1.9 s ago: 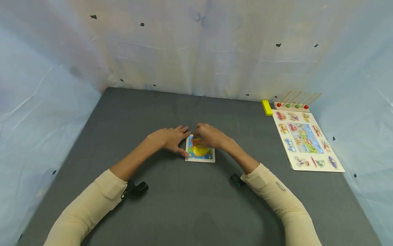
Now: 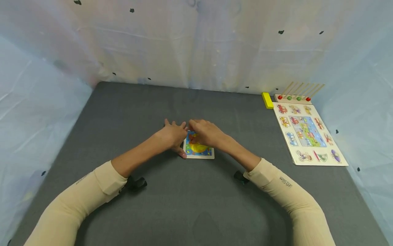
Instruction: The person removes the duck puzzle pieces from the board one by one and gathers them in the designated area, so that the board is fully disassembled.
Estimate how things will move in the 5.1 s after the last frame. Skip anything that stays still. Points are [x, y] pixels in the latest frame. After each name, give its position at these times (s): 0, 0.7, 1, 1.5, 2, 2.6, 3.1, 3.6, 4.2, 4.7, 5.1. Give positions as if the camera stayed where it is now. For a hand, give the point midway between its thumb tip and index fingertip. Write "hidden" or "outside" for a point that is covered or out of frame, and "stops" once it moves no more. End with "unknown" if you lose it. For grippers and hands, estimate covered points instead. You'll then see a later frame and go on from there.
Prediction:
blue and orange duck-beak puzzle piece: [192, 135] [208, 122] [224, 120] [230, 121] stops
right hand: [188, 138] [206, 123] [222, 121] [228, 123] [225, 120] [195, 138] [196, 140] [196, 137] [195, 137] [195, 137] [192, 130]

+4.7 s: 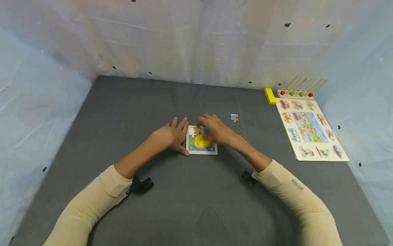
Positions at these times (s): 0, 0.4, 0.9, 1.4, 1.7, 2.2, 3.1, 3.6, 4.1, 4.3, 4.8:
yellow and blue duck-head puzzle piece: [201, 132] [199, 130] [221, 107] [248, 112] [248, 117] stops
right hand: [198, 133] [195, 126] [221, 104] [247, 109] [247, 114] [245, 117] [242, 116] [214, 128] [206, 135] stops

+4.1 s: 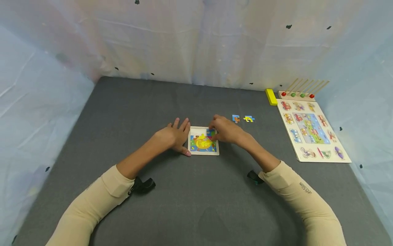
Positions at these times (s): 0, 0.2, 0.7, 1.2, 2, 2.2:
blue and green corner puzzle piece: [211, 133] [211, 133] [211, 133] [212, 132] [230, 124] [238, 119]
right hand: [207, 136] [207, 135] [208, 135] [208, 133] [229, 121] [238, 116]

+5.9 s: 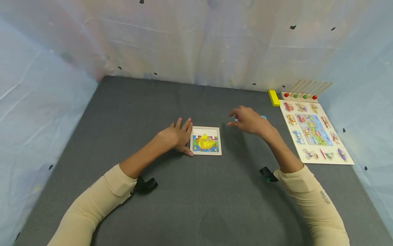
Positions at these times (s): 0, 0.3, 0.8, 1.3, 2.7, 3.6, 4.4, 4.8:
blue, yellow and orange edge puzzle piece: [198, 140] [198, 140] [198, 140] [198, 139] [197, 138] [230, 123] [241, 130] [240, 129]
right hand: [226, 122] [214, 127] [199, 138] [197, 143] [197, 139] [230, 120] [240, 130] [240, 131]

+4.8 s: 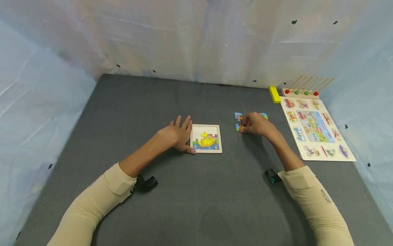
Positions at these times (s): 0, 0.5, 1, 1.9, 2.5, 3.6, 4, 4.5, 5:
yellow cross-shaped puzzle piece: [206, 138] [206, 138] [205, 138] [206, 137] [207, 134] [254, 127] stops
right hand: [240, 129] [219, 131] [203, 137] [205, 138] [206, 131] [253, 123] [252, 125] [251, 129] [249, 125]

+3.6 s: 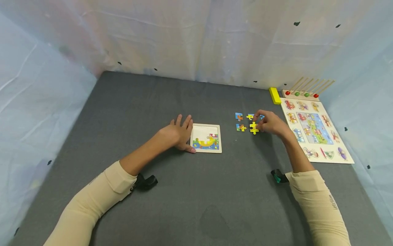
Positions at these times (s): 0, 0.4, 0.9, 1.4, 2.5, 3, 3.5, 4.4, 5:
right hand: [254, 124] [253, 125] [251, 129] [250, 126] [210, 138] [210, 140] [210, 141] [210, 138] [210, 135]

